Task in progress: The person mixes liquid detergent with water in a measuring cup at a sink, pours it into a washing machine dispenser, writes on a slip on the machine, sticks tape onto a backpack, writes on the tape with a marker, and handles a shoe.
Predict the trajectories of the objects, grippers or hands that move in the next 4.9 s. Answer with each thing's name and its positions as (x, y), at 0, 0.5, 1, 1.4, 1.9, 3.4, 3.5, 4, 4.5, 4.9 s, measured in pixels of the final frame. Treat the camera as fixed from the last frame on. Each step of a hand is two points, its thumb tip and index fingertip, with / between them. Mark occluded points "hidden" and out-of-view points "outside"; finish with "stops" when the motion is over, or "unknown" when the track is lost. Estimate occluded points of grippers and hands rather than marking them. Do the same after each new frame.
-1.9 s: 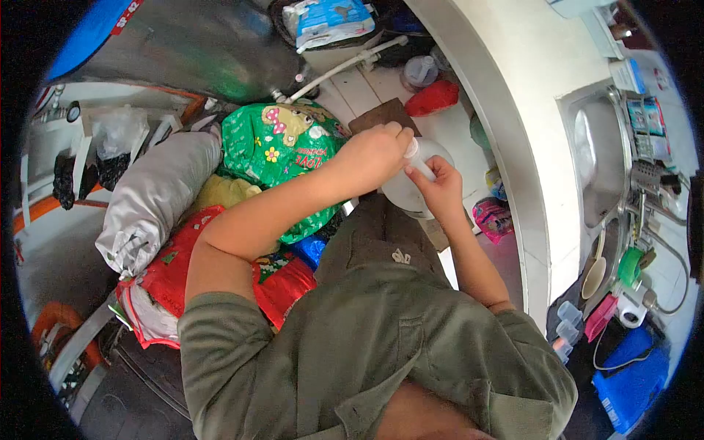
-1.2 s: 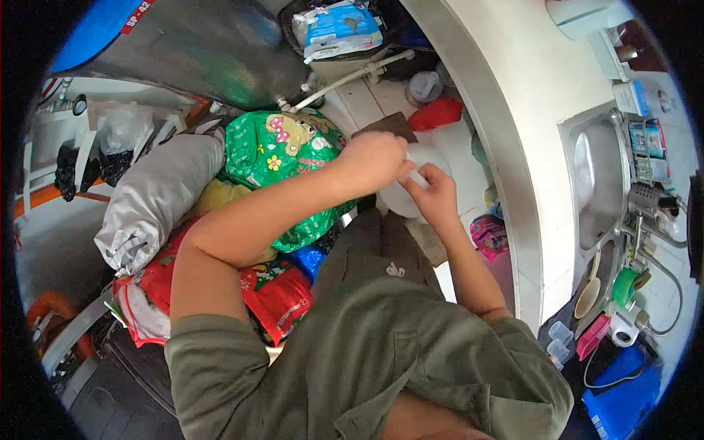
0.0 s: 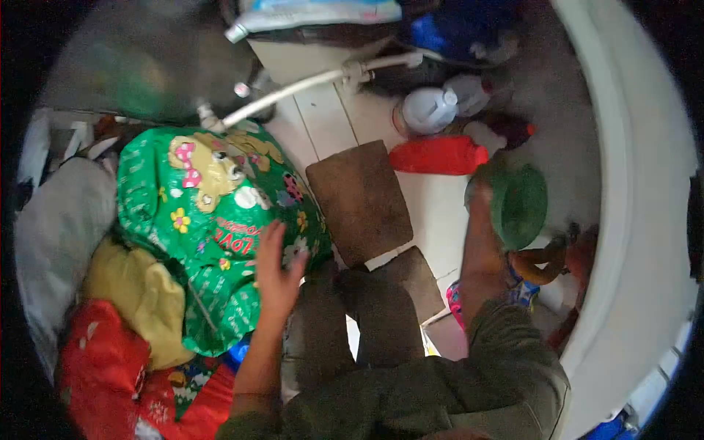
blue Champion detergent pouch: (521, 290) (521, 290) (521, 290) (521, 290) (521, 290) (521, 290) (495, 296) (464, 393) outside hidden

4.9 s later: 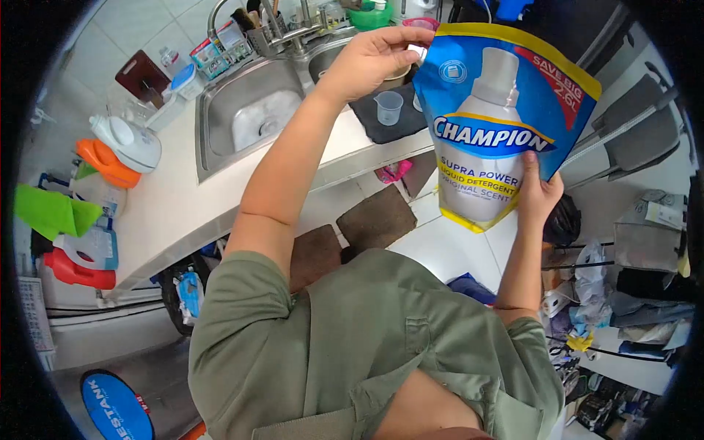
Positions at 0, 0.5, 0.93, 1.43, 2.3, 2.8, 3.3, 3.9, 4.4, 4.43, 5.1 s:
blue Champion detergent pouch: (495, 126) (482, 140) (473, 149) (471, 151) (465, 133) (452, 123) (452, 124) (460, 129) stops

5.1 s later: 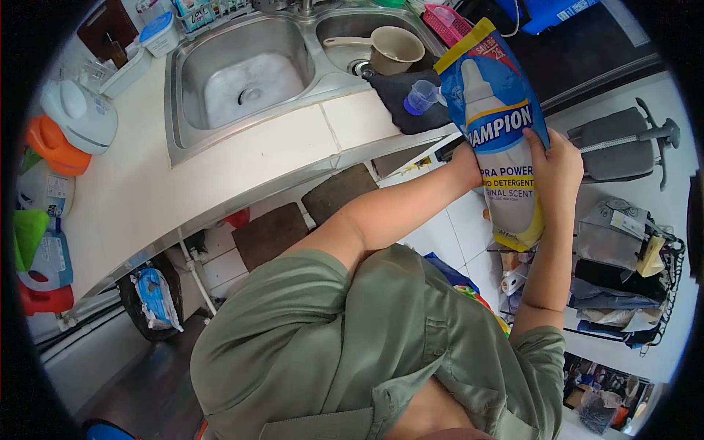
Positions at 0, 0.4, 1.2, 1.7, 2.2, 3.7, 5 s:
blue Champion detergent pouch: (499, 130) (497, 137) (494, 145) (488, 150) (496, 148) (505, 154) (372, 145)
left hand: (490, 123)/(515, 120) (483, 128)/(507, 126) (467, 133)/(486, 133) (451, 127)/(468, 131) (415, 90)/(416, 101) (469, 86)/(471, 70) (376, 165)/(373, 149)
right hand: (529, 129)/(537, 136) (527, 138)/(534, 147) (524, 158)/(527, 163) (518, 171)/(515, 175) (519, 174)/(513, 174) (519, 188)/(518, 191) (417, 265)/(424, 263)

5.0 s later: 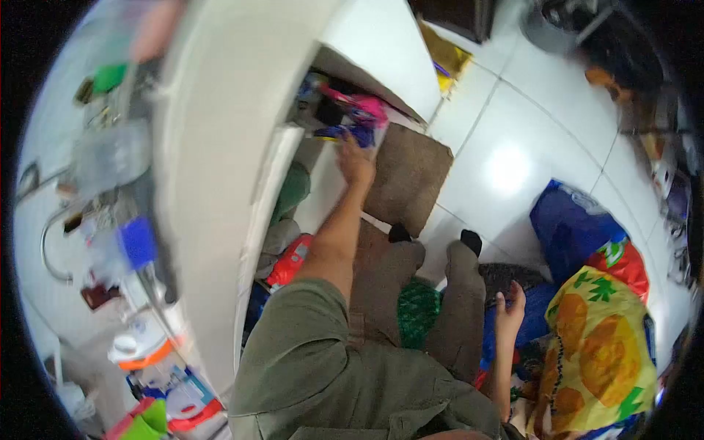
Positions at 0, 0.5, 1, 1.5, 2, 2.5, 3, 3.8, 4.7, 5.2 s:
clear plastic measuring cup: (119, 249) (119, 249) (102, 270) (83, 283) (81, 281) (82, 282) (90, 285) (108, 267) (104, 271) (104, 271)
beige plastic water dipper: (143, 97) (143, 97) (143, 97) (143, 97) (143, 97) (143, 97) (143, 97) (143, 97) (126, 116) (82, 159)
thin white stirring stick: hidden hidden hidden hidden hidden (122, 132) (122, 132) hidden (60, 133) (48, 133)
left hand: (374, 153)/(353, 137) (129, 354)/(87, 334) (107, 302)/(85, 276) (84, 283)/(79, 289) (82, 280)/(77, 287) (84, 281)/(78, 285) (94, 292)/(80, 277) (128, 294)/(88, 245) (135, 160)/(140, 146) (61, 158)/(58, 155)
right hand: (500, 295)/(514, 282) outside (96, 391)/(84, 370) (74, 244)/(75, 238) (81, 236)/(80, 233) (73, 237)/(74, 233) (72, 334)/(67, 326) (100, 135)/(106, 132) (59, 134)/(63, 117) (48, 133)/(53, 119)

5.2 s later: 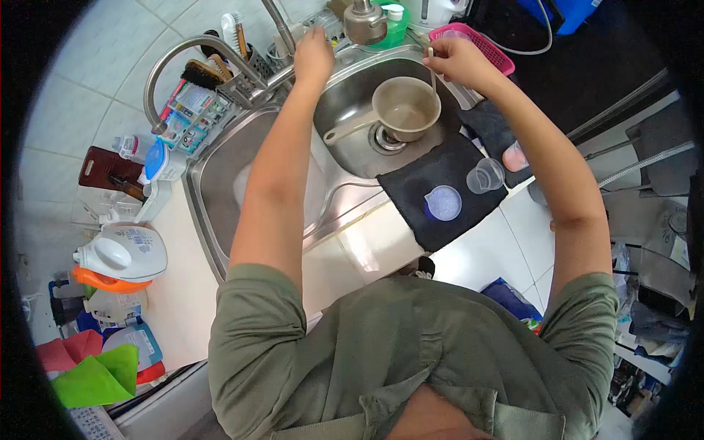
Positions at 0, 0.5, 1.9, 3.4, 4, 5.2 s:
beige plastic water dipper: (405, 108) (405, 108) (365, 103) (380, 114) stops
thin white stirring stick: (432, 71) (438, 79) (431, 90) (413, 82) (428, 93) (474, 197)
left hand: (324, 39)/(319, 30) (381, 80)/(383, 77) (337, 144)/(336, 134) (379, 74)/(378, 79) (331, 59)/(327, 59) (316, 35)/(314, 35)
right hand: (423, 63)/(427, 62) (429, 68)/(432, 70) (418, 71)/(423, 71) (401, 70)/(409, 73) (416, 81)/(421, 81) (471, 200)/(473, 195)

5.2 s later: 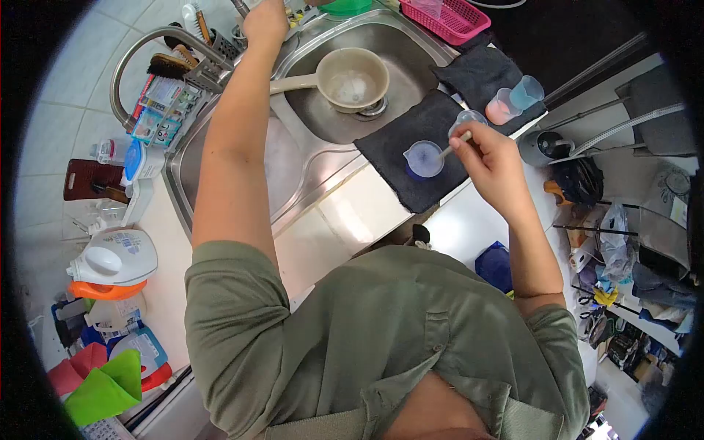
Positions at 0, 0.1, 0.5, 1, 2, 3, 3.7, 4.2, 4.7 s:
clear plastic measuring cup: (424, 161) (424, 161) (424, 161) (423, 161) (408, 146) (298, 111) (608, 252) (636, 310) (617, 369)
thin white stirring stick: (453, 145) (441, 149) (457, 146) (458, 151) (431, 164) hidden hidden hidden hidden
left hand: (277, 9)/(275, 9) (277, 8)/(275, 8) (386, 131)/(378, 98) (429, 187)/(417, 127) (420, 172)/(399, 119) (319, 129)/(281, 88) (595, 270)/(620, 225) (641, 313)/(653, 298) (603, 345)/(604, 342)
right hand: (452, 150)/(453, 145) (447, 150)/(450, 146) (453, 148)/(455, 143) (451, 154)/(452, 149) (432, 166)/(432, 157) (380, 74)/(387, 62) (594, 275)/(619, 251) (633, 305)/(639, 321) (620, 360)/(615, 374)

